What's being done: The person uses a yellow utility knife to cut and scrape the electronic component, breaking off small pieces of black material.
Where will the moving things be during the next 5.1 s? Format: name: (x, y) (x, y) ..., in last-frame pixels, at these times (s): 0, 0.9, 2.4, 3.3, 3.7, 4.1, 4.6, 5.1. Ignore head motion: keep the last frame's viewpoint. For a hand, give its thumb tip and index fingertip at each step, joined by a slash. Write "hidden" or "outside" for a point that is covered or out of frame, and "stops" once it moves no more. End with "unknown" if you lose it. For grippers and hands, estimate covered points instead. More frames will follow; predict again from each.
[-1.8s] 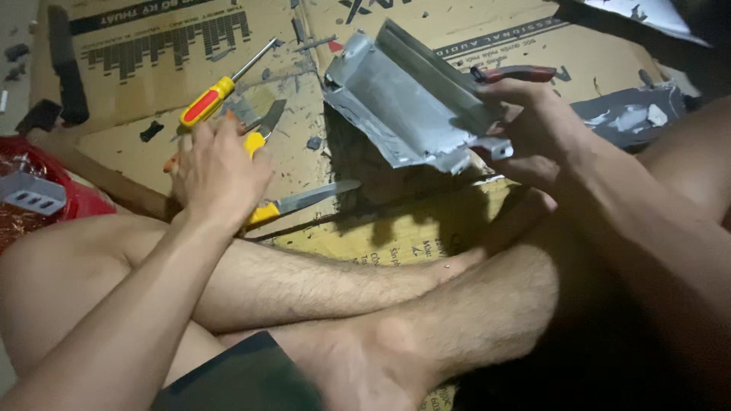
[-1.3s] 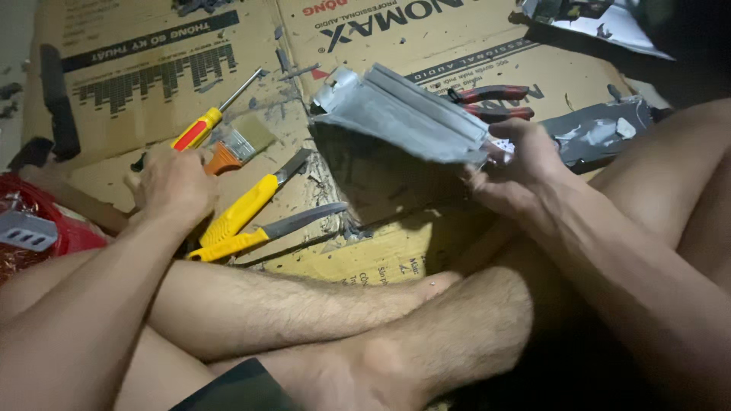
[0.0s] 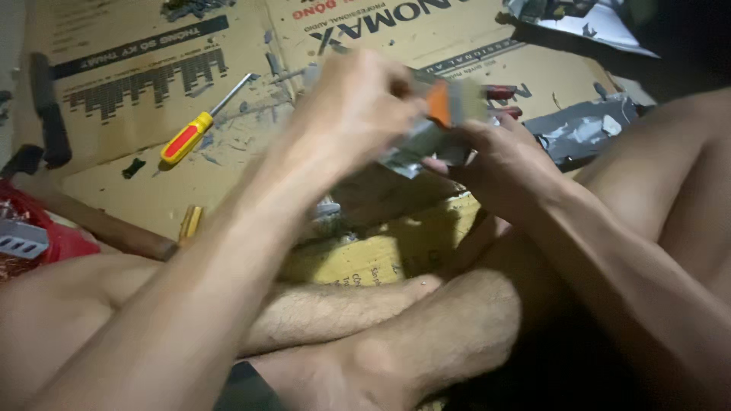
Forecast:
gray metal housing: (420, 139) (437, 109) (397, 113) (400, 95) (420, 111) (410, 98) (408, 95) (403, 98)
orange-handled paintbrush: (441, 103) (437, 122) (330, 108) (395, 134) (377, 125) (403, 116) (401, 111) (398, 111)
left hand: (413, 118)/(417, 114) (430, 125)/(418, 119) (348, 99)/(351, 118) (420, 129)/(412, 146) (408, 115)/(398, 92) (437, 138)/(407, 109) (433, 127)/(404, 108) (432, 142)/(399, 101)
right hand: (450, 130)/(446, 121) (437, 162)/(457, 161) (465, 131)/(457, 139) (459, 122)/(447, 107) (429, 163)/(444, 135) (426, 160)/(455, 155) (429, 160)/(441, 153) (460, 130)/(459, 133)

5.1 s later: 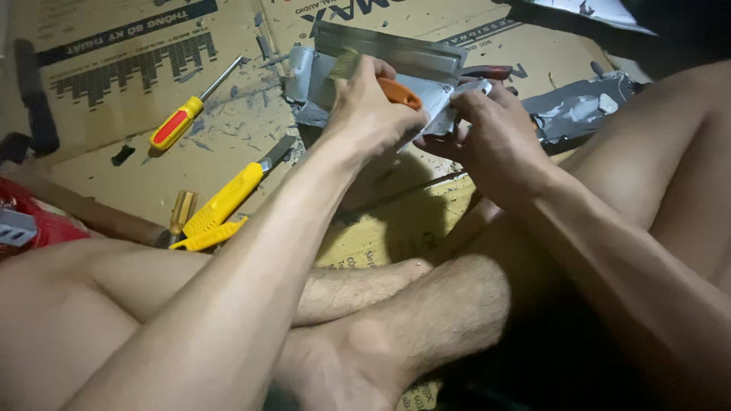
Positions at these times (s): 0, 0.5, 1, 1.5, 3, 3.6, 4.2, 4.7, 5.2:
gray metal housing: (391, 74) (387, 85) (376, 87) (364, 92) (377, 143) (386, 149) (357, 158) (350, 171) (351, 173)
orange-handled paintbrush: (386, 88) (326, 84) (260, 135) (205, 178) stops
yellow-handled knife with long blade: (223, 232) (223, 232) (223, 232) (276, 213) (236, 95) (251, 110) (241, 96) (232, 111) (252, 105)
left hand: (422, 121)/(388, 80) (339, 82)/(332, 66) (265, 182)/(241, 162) (287, 227)/(279, 211) (376, 126)/(375, 113) (383, 135)/(377, 134) (372, 124)/(367, 127) (362, 133)/(359, 130) (354, 118)/(341, 141)
right hand: (449, 106)/(449, 109) (449, 98)/(413, 83) (446, 85)/(450, 94) (463, 83)/(444, 94) (433, 100)/(417, 110) (436, 110)/(417, 124) (425, 102)/(405, 127) (418, 105)/(406, 134) (418, 107)/(418, 139)

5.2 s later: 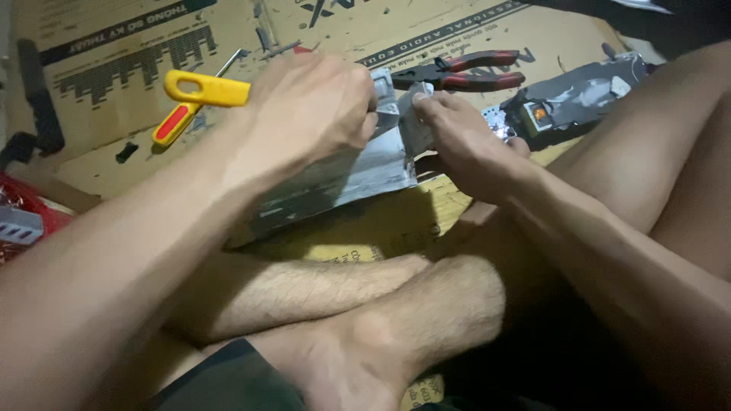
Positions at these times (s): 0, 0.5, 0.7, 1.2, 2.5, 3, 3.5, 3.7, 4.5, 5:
gray metal housing: (352, 166) (368, 165) (377, 149) (372, 109) (394, 52) (360, 113) (359, 128) stops
yellow-handled knife with long blade: (231, 92) (226, 130) (232, 141) (240, 144) (226, 193) (178, 263) (186, 249) (188, 254) (198, 260) (200, 262)
left hand: (353, 108)/(340, 132) (368, 132)/(359, 146) (368, 140)/(355, 150) (369, 134)/(361, 156) (370, 101)/(349, 118) (294, 182)/(289, 200) (300, 188)/(282, 208) (295, 188)/(277, 209) (306, 198)/(292, 216) (294, 202)/(291, 212)
right hand: (419, 96)/(419, 128) (417, 98)/(403, 123) (420, 99)/(414, 121) (429, 97)/(428, 102) (431, 91)/(441, 84) (394, 173)/(397, 190) (366, 180)/(394, 189) (367, 179)/(394, 186) (371, 174)/(391, 184) (372, 174)/(388, 179)

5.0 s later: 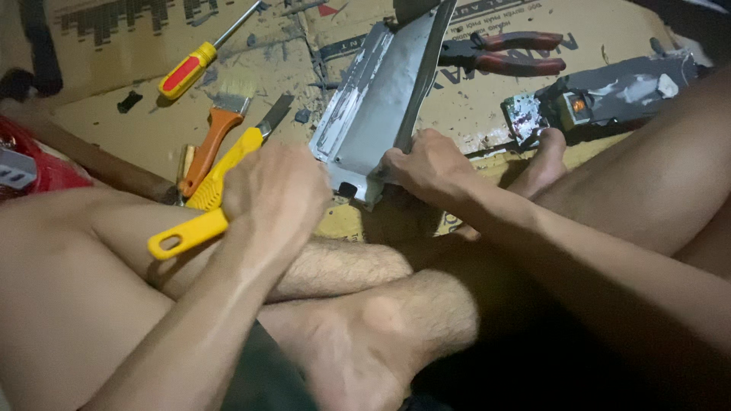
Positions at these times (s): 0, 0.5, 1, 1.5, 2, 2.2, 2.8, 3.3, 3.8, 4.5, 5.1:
gray metal housing: (383, 100) (393, 101) (390, 103) (390, 101) (392, 96) (392, 97) (392, 96) (394, 90) stops
yellow-handled knife with long blade: (206, 226) (178, 212) (211, 183) (213, 194) (211, 148) (217, 124) (220, 119) (213, 120) (215, 117) (214, 107) (216, 110)
left hand: (311, 173)/(305, 183) (298, 162)/(289, 176) (308, 160)/(306, 171) (333, 165)/(328, 189) (335, 138)/(324, 154) (337, 114)/(322, 133) (338, 110)/(322, 124) (331, 121)/(316, 141) (341, 122)/(326, 139) (333, 107)/(316, 127) (338, 126)/(322, 146)
right hand: (392, 152)/(407, 160) (419, 145)/(422, 129) (397, 149)/(414, 133) (403, 154)/(417, 142) (409, 148)/(417, 131) (406, 145)/(414, 132) (406, 144)/(420, 131) (405, 144)/(417, 132) (405, 145)/(418, 140) stops

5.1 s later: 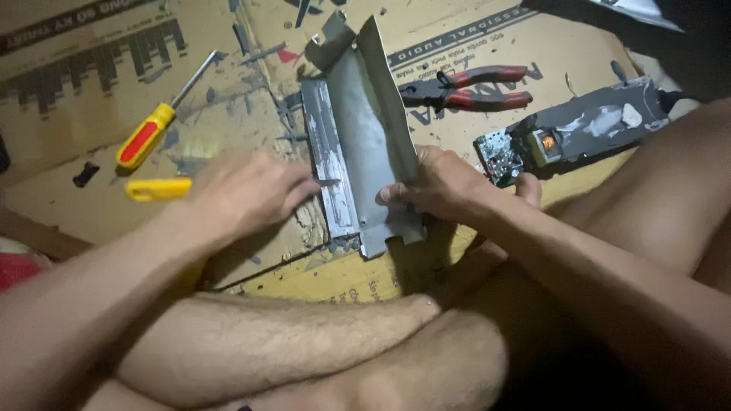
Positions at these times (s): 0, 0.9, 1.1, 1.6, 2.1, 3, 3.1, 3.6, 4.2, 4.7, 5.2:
gray metal housing: (359, 139) (358, 140) (359, 140) (360, 138) (358, 140) (357, 137) (354, 144) (343, 123) (355, 149) (374, 147) (374, 152)
orange-handled paintbrush: (192, 167) (192, 167) (192, 167) (192, 167) (192, 167) (192, 167) (192, 167) (192, 167) (192, 167) (179, 180) (135, 176)
yellow-handled knife with long blade: (177, 188) (169, 182) (186, 188) (188, 195) (178, 223) (181, 254) (165, 261) (162, 274) (224, 243) (222, 268) (222, 268)
yellow utility knife with black end: (235, 209) (235, 209) (235, 209) (235, 209) (235, 209) (235, 209) (235, 209) (235, 209) (235, 209) (235, 209) (152, 280)
left hand: (309, 185)/(295, 204) (300, 166)/(284, 183) (320, 186)/(296, 203) (320, 187)/(301, 206) (305, 178)/(287, 203) (287, 210)/(283, 226) (294, 219)/(280, 232) (277, 214)/(271, 230) (229, 212)/(210, 202) (201, 187)/(178, 179) (151, 187)/(140, 186)
right hand: (380, 199)/(396, 188) (383, 194)/(400, 186) (382, 194)/(398, 185) (381, 194)/(393, 183) (385, 192)/(397, 185) (378, 198)/(392, 190) (388, 209)/(401, 197) (344, 211)/(361, 133) (375, 180)/(412, 136) (382, 186)/(406, 168) (374, 185)/(405, 190)

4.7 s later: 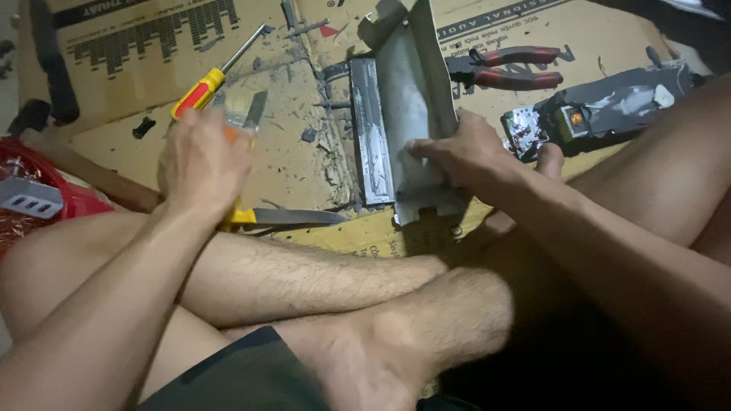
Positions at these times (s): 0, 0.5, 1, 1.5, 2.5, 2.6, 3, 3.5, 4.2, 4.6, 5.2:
gray metal housing: (405, 116) (405, 121) (401, 116) (403, 114) (393, 124) (395, 125) (392, 120) stops
orange-handled paintbrush: (228, 131) (193, 123) (166, 130) stops
yellow-handled knife with long blade: (257, 216) (257, 216) (237, 158) (218, 133) stops
yellow utility knife with black end: (248, 135) (216, 182) (199, 160) stops
amber-handled screwdriver: hidden hidden hidden (206, 207) (342, 159) (346, 154) (346, 153) (345, 145) stops
left hand: (246, 142)/(227, 134) (204, 137)/(195, 137) (245, 168)/(243, 158) (205, 216)/(194, 187) (332, 185)/(341, 172) (334, 188)/(338, 171) (335, 183)/(341, 168) (344, 179)/(357, 174) (336, 185)/(341, 166) (339, 184)/(348, 162) (336, 183)/(343, 159)
right hand: (411, 152)/(434, 139) (403, 152)/(432, 160) (402, 150)/(433, 154) (402, 141)/(429, 166) (397, 161)/(413, 152) (398, 160)/(411, 151) (401, 156)/(418, 148) (396, 164)/(409, 158) (402, 154)/(415, 142) (399, 159)/(414, 147) (399, 158)/(413, 150)

